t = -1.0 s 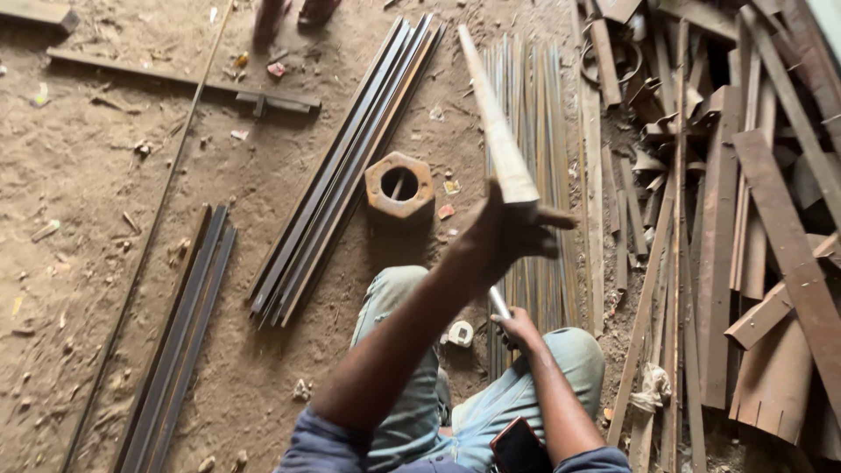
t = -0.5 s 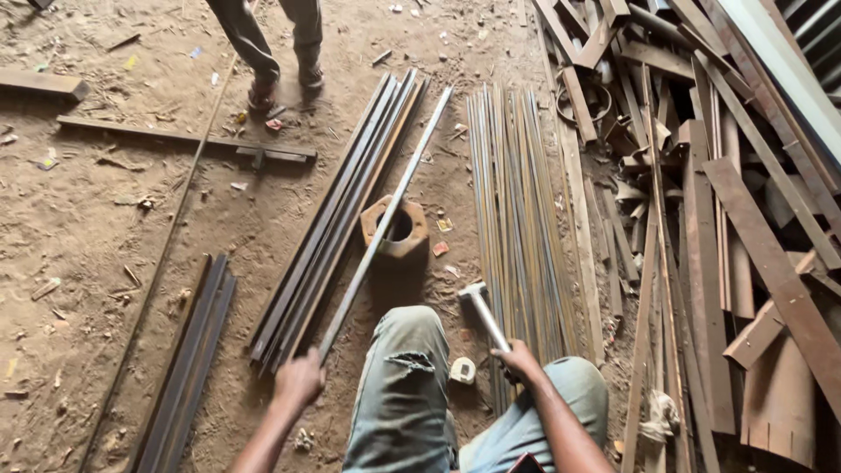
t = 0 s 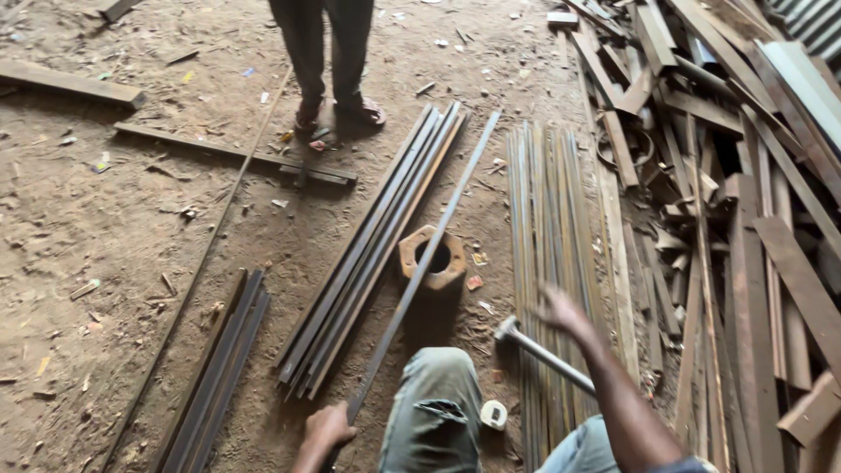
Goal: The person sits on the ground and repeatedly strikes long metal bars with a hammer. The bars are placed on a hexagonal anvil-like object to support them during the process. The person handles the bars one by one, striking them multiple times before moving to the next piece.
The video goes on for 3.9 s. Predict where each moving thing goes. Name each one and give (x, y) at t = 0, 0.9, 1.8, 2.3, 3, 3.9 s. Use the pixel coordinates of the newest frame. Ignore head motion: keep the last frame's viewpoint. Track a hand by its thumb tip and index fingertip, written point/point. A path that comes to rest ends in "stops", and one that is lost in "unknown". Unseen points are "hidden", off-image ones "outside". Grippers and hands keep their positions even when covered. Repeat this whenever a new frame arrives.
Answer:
long flat metal bar: (427, 258) (433, 256) (438, 240) (448, 222) (449, 222) (491, 205)
left hand: (355, 429)/(344, 411) (375, 421)/(359, 407) (386, 377)/(366, 373) (397, 329)/(380, 327) (395, 332)/(374, 326) (480, 306)/(473, 284)
right hand: (527, 308)/(536, 277) outside (647, 396)/(646, 383) (727, 466)/(714, 463) (795, 465)/(782, 459) (670, 442)/(662, 432)

